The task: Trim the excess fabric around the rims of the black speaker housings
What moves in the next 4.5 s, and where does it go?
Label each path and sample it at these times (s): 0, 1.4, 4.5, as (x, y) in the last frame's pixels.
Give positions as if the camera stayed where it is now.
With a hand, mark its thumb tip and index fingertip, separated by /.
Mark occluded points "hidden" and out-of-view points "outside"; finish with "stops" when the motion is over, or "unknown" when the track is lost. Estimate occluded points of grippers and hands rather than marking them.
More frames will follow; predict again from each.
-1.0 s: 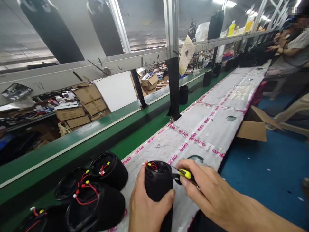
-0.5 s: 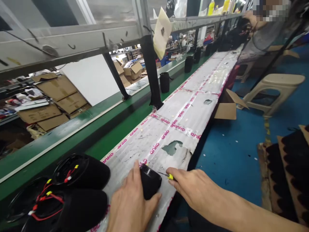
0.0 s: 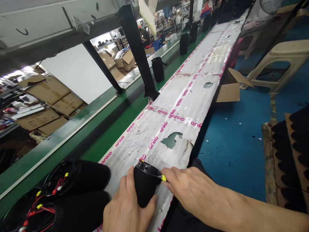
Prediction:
yellow and black utility knife: (164, 178) (178, 167) (163, 171)
right hand: (170, 181)/(167, 182) (178, 171)/(171, 164) (168, 176)/(167, 173)

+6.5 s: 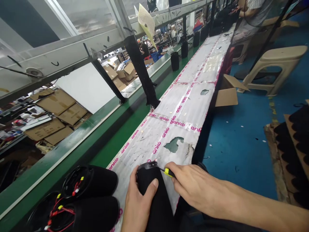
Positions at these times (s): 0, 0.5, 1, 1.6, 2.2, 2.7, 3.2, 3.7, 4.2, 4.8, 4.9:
yellow and black utility knife: (168, 171) (161, 166) (148, 173) (150, 185) (153, 187) (162, 175) (160, 178) (159, 178) (157, 176) (156, 175) (156, 174)
black fabric-covered speaker housing: (154, 195) (155, 190) (141, 183) (138, 187) (140, 185) (138, 187) (147, 193) stops
left hand: (152, 176)/(139, 165) (151, 173)/(138, 166) (140, 176)/(114, 167) (142, 180)/(113, 175) (147, 181)/(121, 177) (136, 176)/(109, 168) (151, 182)/(125, 160) (152, 181)/(126, 161) (153, 180)/(128, 160) (153, 183)/(130, 164) (153, 183)/(130, 163)
right hand: (180, 184)/(175, 185) (166, 170)/(167, 169) (155, 176)/(151, 178) (170, 185)/(153, 187) (170, 190)/(154, 180) (170, 180)/(160, 178) (177, 173)/(162, 174) (178, 174)/(161, 172) (175, 170)/(162, 169) (170, 166)/(161, 166) (170, 163)/(162, 166)

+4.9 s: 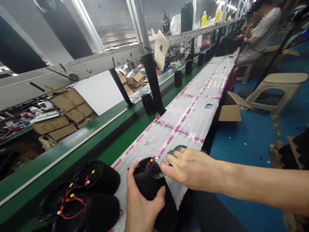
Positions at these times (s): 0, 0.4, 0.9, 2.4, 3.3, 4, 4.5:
yellow and black utility knife: (162, 175) (165, 174) (156, 170) (157, 180) (158, 186) (160, 188) (157, 185)
black fabric-covered speaker housing: (154, 192) (155, 190) (153, 193) (150, 195) stops
left hand: (159, 183)/(138, 162) (158, 182)/(138, 160) (157, 181)/(131, 160) (148, 182)/(129, 167) (148, 182)/(130, 169) (150, 183)/(131, 172) (148, 181)/(131, 171)
right hand: (175, 166)/(168, 168) (169, 170)/(168, 170) (155, 182)/(145, 168) (169, 181)/(161, 182) (170, 187)/(161, 189) (178, 192)/(165, 191) (174, 189)/(161, 187)

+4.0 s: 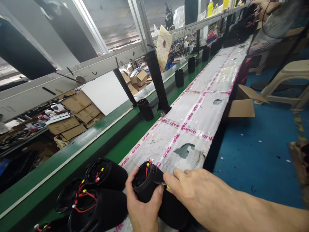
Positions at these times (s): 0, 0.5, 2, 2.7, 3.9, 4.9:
yellow and black utility knife: (167, 186) (164, 183) (169, 174) (172, 176) (185, 167) (180, 169)
black fabric-covered speaker housing: (158, 193) (157, 192) (161, 188) (163, 188) (165, 183) (164, 184)
left hand: (157, 181)/(138, 170) (155, 179)/(138, 169) (160, 173)/(141, 161) (164, 175)/(144, 165) (165, 168)/(157, 156) (173, 169)/(159, 158)
right hand: (186, 190)/(172, 189) (181, 187)/(168, 185) (181, 173)/(173, 175) (194, 183)/(184, 185) (186, 171)/(187, 172) (180, 171)/(182, 172)

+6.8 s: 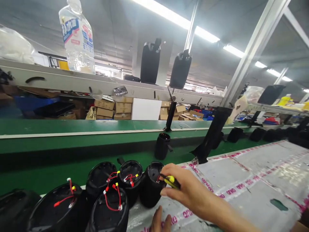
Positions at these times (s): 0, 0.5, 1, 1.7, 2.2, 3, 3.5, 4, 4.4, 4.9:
yellow and black utility knife: (170, 181) (167, 143) (224, 200) outside outside outside outside outside outside outside
black fabric-covered speaker housing: (152, 184) (155, 176) stops
black fabric-covered speaker housing: (162, 146) (161, 147) (189, 213) outside outside outside outside outside outside outside
right hand: (163, 184)/(163, 176) (163, 145)/(164, 141) (213, 211)/(218, 208) outside outside outside outside outside outside outside

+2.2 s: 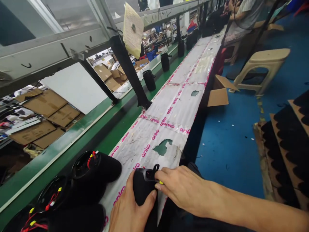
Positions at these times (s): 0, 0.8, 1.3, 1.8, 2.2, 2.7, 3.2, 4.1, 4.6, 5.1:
yellow and black utility knife: (161, 182) (158, 184) (157, 184) (168, 181) (161, 184) (158, 182) (160, 182) (138, 179) (136, 177) (138, 176)
black fabric-covered speaker housing: (145, 192) (146, 190) (147, 187) (144, 193) (147, 191) (146, 189) (147, 188) (130, 185) (129, 183) (129, 182)
left hand: (149, 188)/(135, 170) (151, 188)/(135, 169) (151, 190)/(135, 168) (146, 186)/(132, 166) (147, 180)/(135, 164) (148, 178)/(136, 164) (146, 176)/(136, 163) (133, 175)/(107, 164) (130, 175)/(115, 166) (133, 175)/(113, 167)
right hand: (159, 186)/(162, 187) (164, 186)/(164, 185) (169, 188)/(161, 184) (161, 184)/(160, 182) (158, 184)/(161, 184) (161, 184)/(161, 182) (160, 183)/(161, 183) (151, 178)/(147, 182) (154, 180)/(147, 185) (159, 182)/(148, 183)

